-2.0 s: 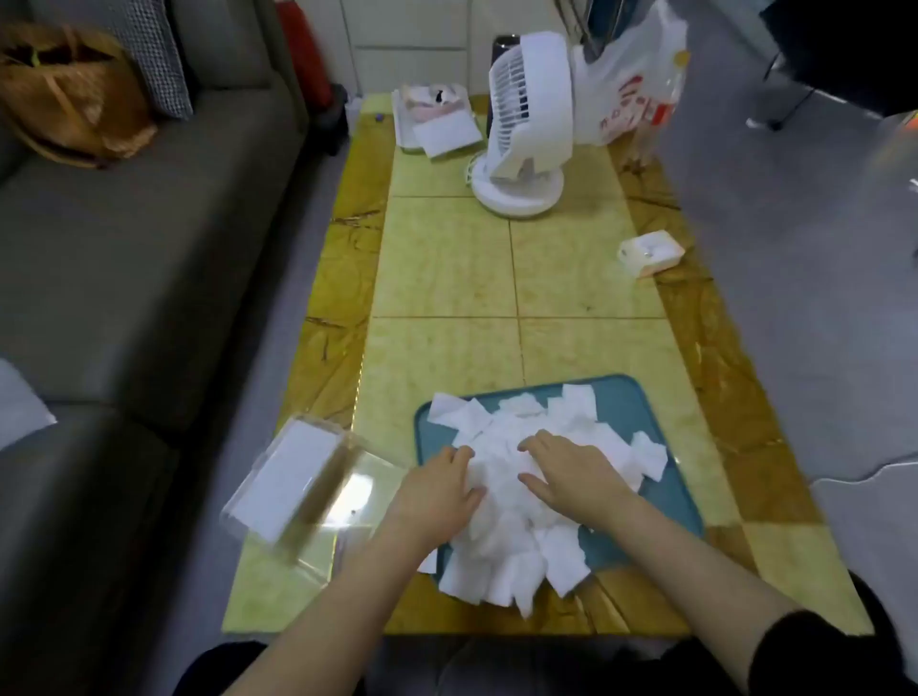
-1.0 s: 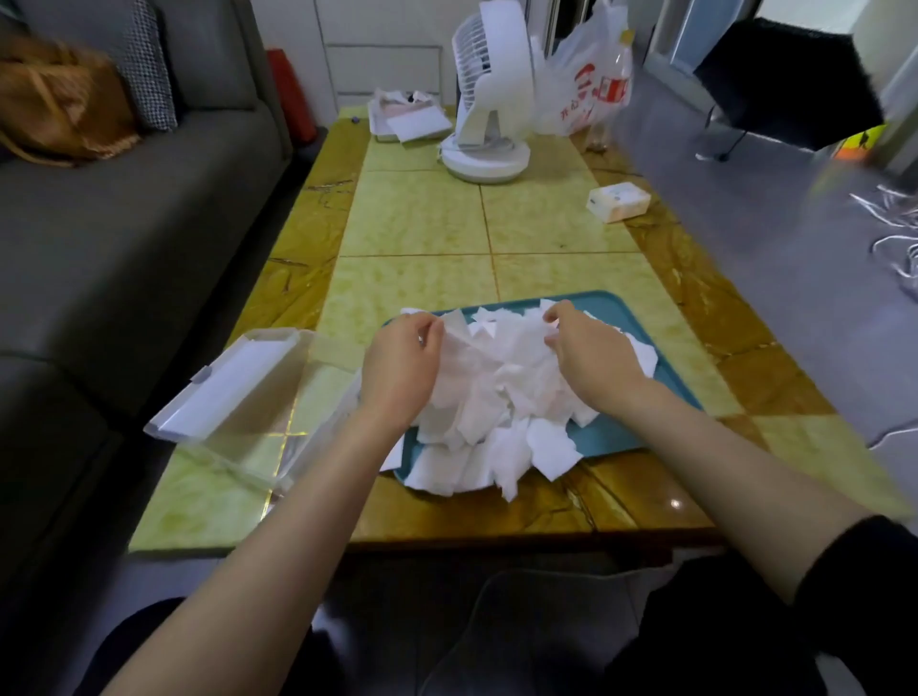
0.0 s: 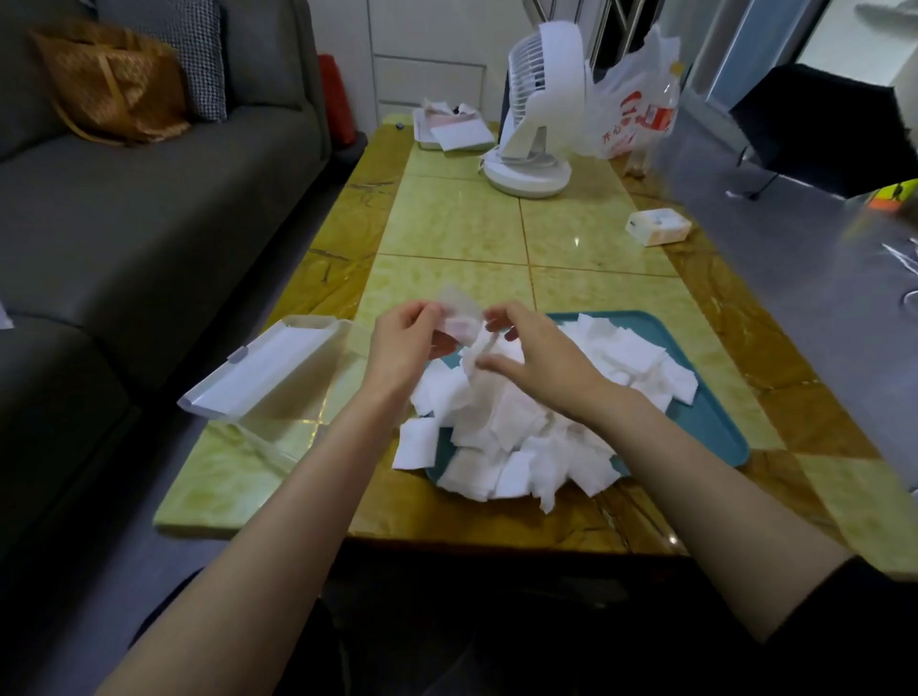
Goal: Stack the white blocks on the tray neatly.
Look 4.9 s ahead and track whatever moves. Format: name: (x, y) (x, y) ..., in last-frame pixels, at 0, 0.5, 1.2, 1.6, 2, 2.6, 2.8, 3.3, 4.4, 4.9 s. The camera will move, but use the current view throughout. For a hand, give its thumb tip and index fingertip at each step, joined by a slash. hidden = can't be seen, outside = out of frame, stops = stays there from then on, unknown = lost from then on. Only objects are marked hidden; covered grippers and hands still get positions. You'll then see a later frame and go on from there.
stack of white cotton pads: (459, 316) (415, 346) (458, 352) (517, 394) (512, 383) (513, 378) (510, 377) (442, 357) (444, 371) (456, 374)
white cotton pad: hidden hidden (543, 374) (559, 377) (534, 352) hidden hidden hidden hidden hidden
white cotton pad: hidden hidden hidden hidden hidden hidden hidden hidden (510, 378) (512, 331)
left hand: (433, 307)/(456, 313) (389, 339)/(407, 348) (436, 342)/(461, 352) (498, 384)/(514, 397) (494, 365)/(518, 379) (488, 352)/(519, 368) (516, 378)/(522, 384) (425, 349)/(433, 364) (426, 361)/(421, 377) (439, 368)/(440, 385)
right hand: (474, 357)/(484, 317) (476, 364)/(472, 358) (569, 377)/(555, 359) (566, 377)/(574, 362) (549, 340)/(551, 359) (527, 357)/(528, 370) (523, 360)/(525, 367) (521, 343)/(515, 328) (525, 362)/(529, 359) (532, 306)/(525, 319)

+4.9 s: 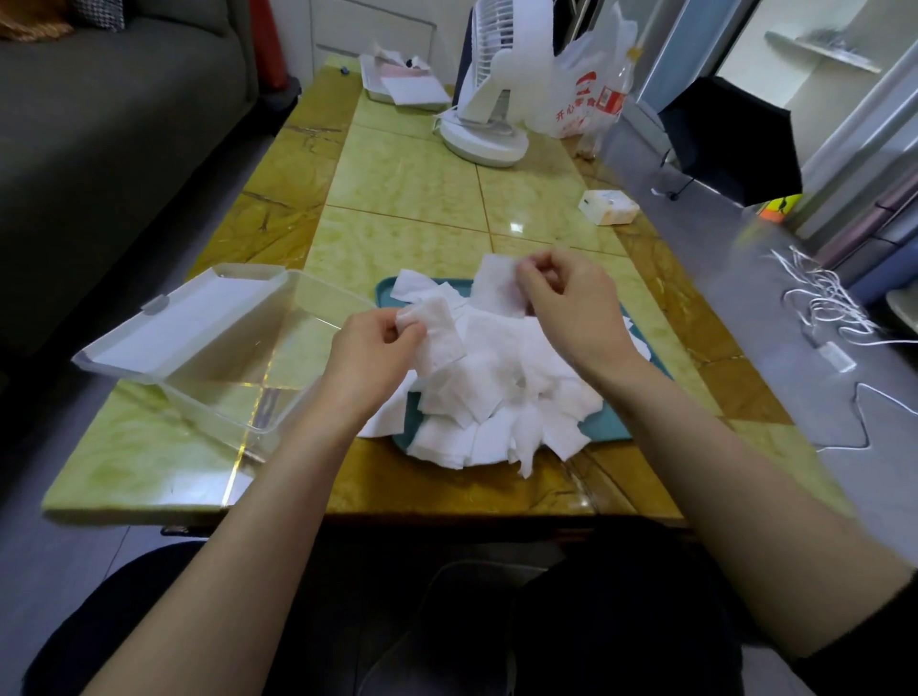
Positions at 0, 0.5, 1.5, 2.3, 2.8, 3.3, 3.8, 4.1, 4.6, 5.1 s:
stack of white cotton pads: (433, 332) (453, 326) (455, 316) (420, 321) (410, 319) (431, 334) (438, 339) (442, 339) (438, 334) (427, 330)
white cotton pad: (499, 286) (468, 325) hidden hidden hidden hidden hidden hidden hidden hidden
white cotton pad: hidden hidden hidden (460, 390) (459, 387) (459, 349) (454, 347) (455, 347) (459, 349) (497, 330)
left hand: (418, 323)/(412, 344) (421, 308)/(438, 334) (454, 287)/(482, 311) (413, 311)/(423, 322) (403, 307)/(416, 315) (422, 325)/(435, 342) (422, 318)/(447, 343) (420, 319)/(441, 351) (401, 296)/(440, 315) (412, 299)/(426, 337)
right hand: (524, 259)/(514, 273) (488, 298)/(481, 309) (483, 311)/(486, 318) (470, 332)/(477, 318) (489, 388)/(485, 372) (478, 334)/(458, 336) (446, 333)/(466, 306) (461, 324)/(463, 325) (457, 325)/(454, 339) (512, 306)/(502, 318)

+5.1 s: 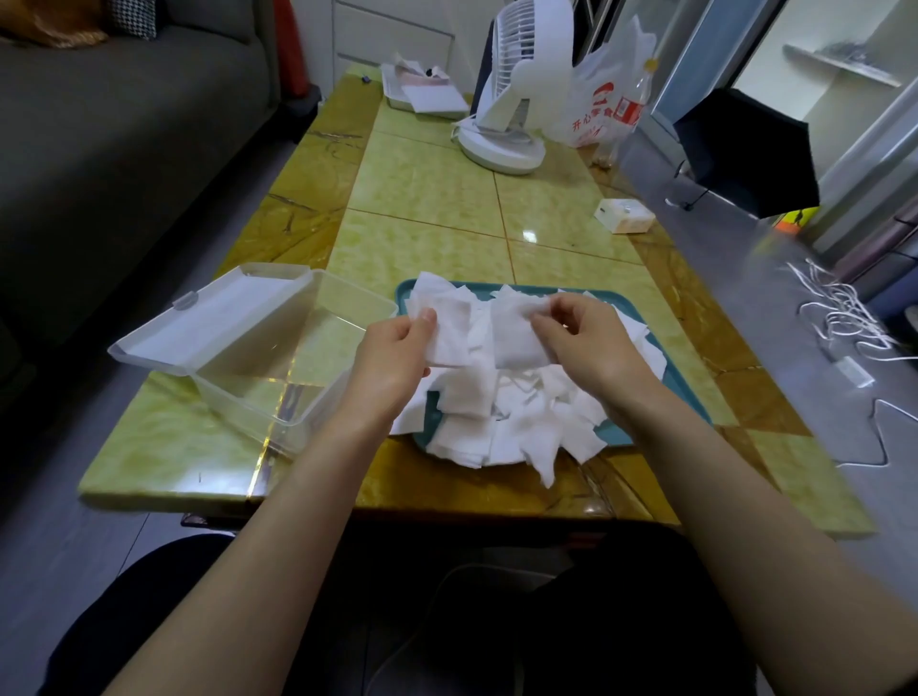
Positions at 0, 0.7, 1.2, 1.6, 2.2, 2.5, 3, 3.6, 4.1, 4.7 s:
stack of white cotton pads: (449, 330) (471, 332) (476, 341) (456, 330) (448, 327) (435, 325) (420, 312) (462, 329) (471, 334) (460, 331)
white cotton pad: (519, 332) (481, 332) hidden hidden hidden hidden hidden hidden hidden hidden
white cotton pad: hidden (462, 439) (462, 439) (462, 439) (458, 436) (464, 393) (497, 334) (473, 330) hidden hidden
left hand: (436, 299)/(447, 338) (449, 297)/(487, 323) (472, 335)/(467, 371) (448, 321)/(435, 354) (439, 320)/(435, 345) (429, 315)/(424, 338) (408, 309)/(428, 316) (460, 328)/(470, 349) (449, 332)/(460, 345) (465, 333)/(461, 348)
right hand: (533, 309)/(522, 321) (491, 308)/(496, 308) (496, 327)/(505, 302) (474, 454)/(475, 410) (474, 424)/(461, 418) (486, 376)/(483, 381) (509, 335)/(511, 344) (486, 310)/(482, 312) (502, 316)/(498, 318) (490, 327)/(497, 328)

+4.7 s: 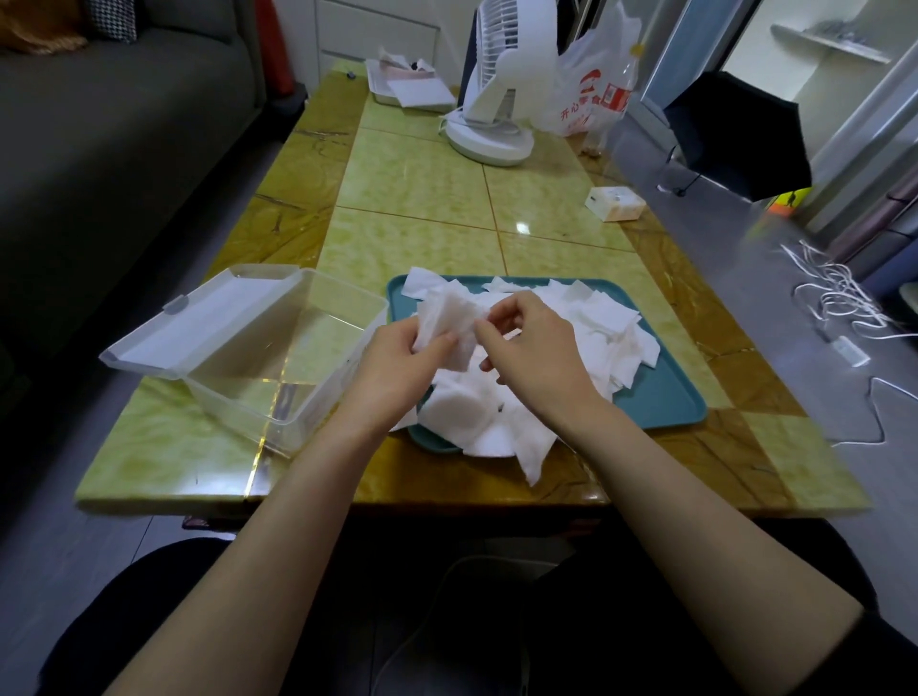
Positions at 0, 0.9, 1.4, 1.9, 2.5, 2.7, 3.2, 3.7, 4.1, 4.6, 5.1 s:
stack of white cotton pads: (450, 324) (412, 310) (444, 313) (448, 316) (452, 324) (450, 319) (452, 330) (446, 318) (451, 318) stops
white cotton pad: (456, 412) (479, 315) (454, 316) hidden hidden hidden hidden hidden hidden hidden hidden
left hand: (455, 326)/(452, 341) (411, 312)/(408, 334) (438, 323)/(448, 342) (456, 314)/(463, 334) (436, 309)/(456, 325) (433, 302)/(447, 330) (434, 309)/(433, 336) (425, 310)/(441, 331) (423, 324)/(434, 344) (427, 315)/(438, 343) (432, 319)/(451, 336)
right hand: (480, 319)/(486, 319) (495, 315)/(496, 332) (458, 314)/(457, 334) (463, 318)/(468, 344) (463, 316)/(462, 319) (437, 331)/(458, 320) (472, 303)/(471, 309) (445, 323)/(448, 327) (442, 327)/(457, 326) (470, 318)/(472, 319) (439, 328)/(454, 319)

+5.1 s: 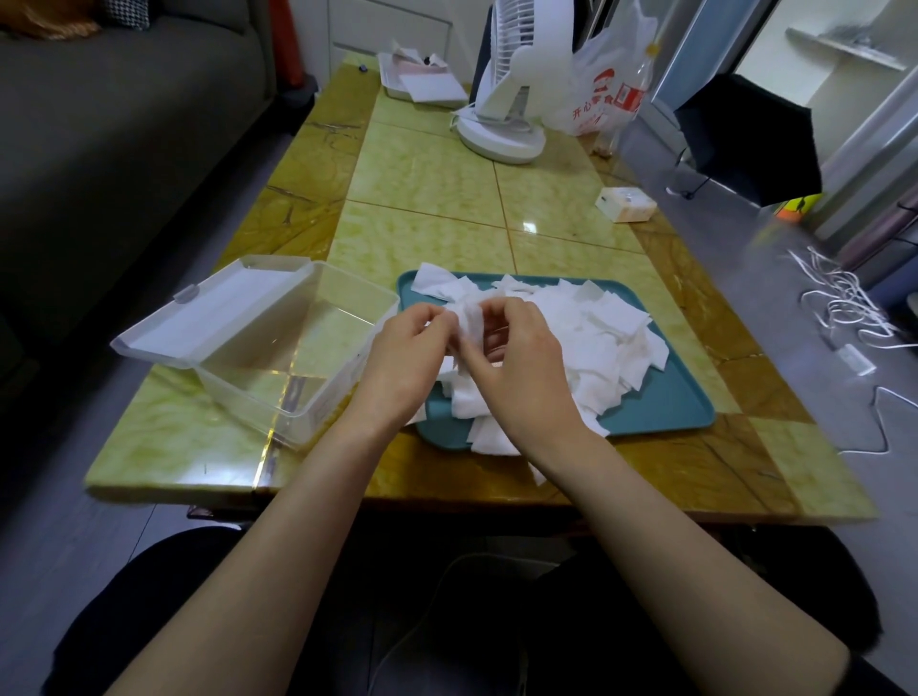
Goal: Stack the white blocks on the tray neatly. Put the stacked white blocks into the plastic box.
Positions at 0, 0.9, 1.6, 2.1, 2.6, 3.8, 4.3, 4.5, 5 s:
stack of white cotton pads: (468, 320) (474, 321) (478, 321) (475, 324) (486, 315) (407, 326) (252, 340) (228, 362) (223, 376)
left hand: (445, 315)/(464, 333) (468, 314)/(466, 326) (457, 309)/(458, 328) (446, 314)/(456, 334) (447, 297)/(458, 324) (361, 325)/(363, 306) (256, 389)/(236, 382) (252, 392)/(228, 386) (255, 388)/(222, 351)
right hand: (452, 325)/(467, 316) (473, 316)/(482, 311) (482, 330)/(486, 311) (458, 338)/(480, 317) (501, 308)/(511, 305) (418, 315)/(425, 319) (268, 326)/(277, 316) (235, 370)/(249, 364) (231, 378)/(223, 385)

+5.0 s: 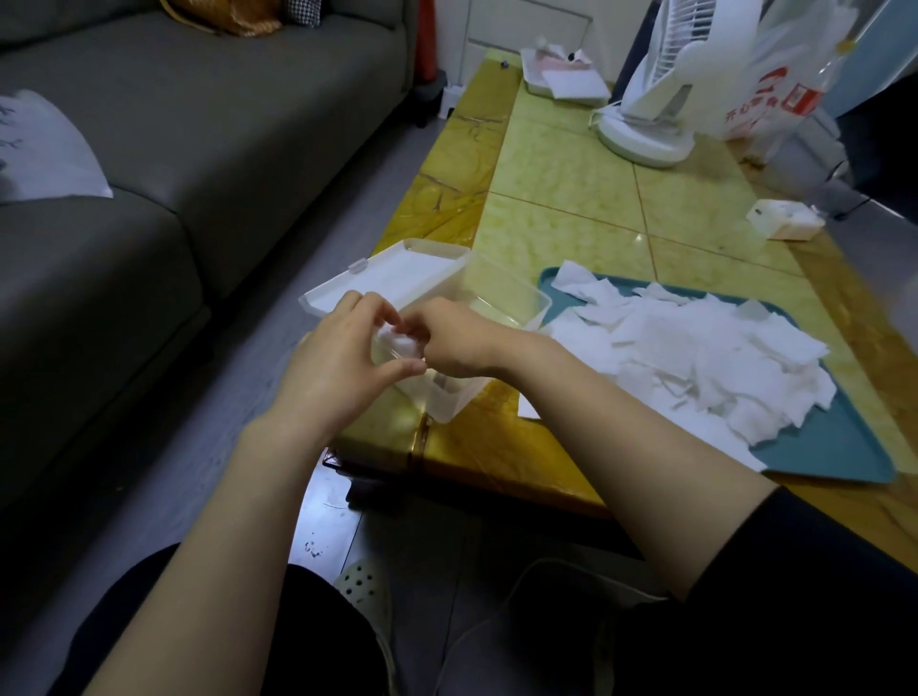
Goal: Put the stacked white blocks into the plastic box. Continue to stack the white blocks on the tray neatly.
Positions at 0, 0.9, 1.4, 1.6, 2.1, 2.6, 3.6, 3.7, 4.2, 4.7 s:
small stack of white cotton pads: (528, 406) (549, 394) (540, 362) (550, 353) (566, 329) (553, 329) (604, 355) (601, 360) (593, 352) (589, 361)
white cotton pad: hidden hidden (598, 362) (628, 334) (612, 344) (625, 337) hidden hidden hidden hidden
white cotton pad: hidden hidden hidden hidden hidden (650, 447) (650, 447) (650, 447) (650, 447) (651, 425)
left hand: (427, 358)/(401, 320) (561, 397)/(557, 356) (542, 369)/(544, 378) (550, 347)/(548, 366) (598, 333)/(604, 335) (583, 340)/(598, 337) (609, 357)/(628, 364) (602, 361)/(633, 366) (603, 356)/(609, 364) (603, 361)/(602, 369)
right hand: (403, 346)/(395, 352) (594, 393)/(591, 341) (612, 349)/(623, 376) (636, 331)/(653, 360) (626, 338)/(630, 324) (650, 325)/(640, 330) (645, 333)/(639, 325) (634, 349)/(634, 324) (669, 444)/(665, 392) (667, 416)/(650, 409)

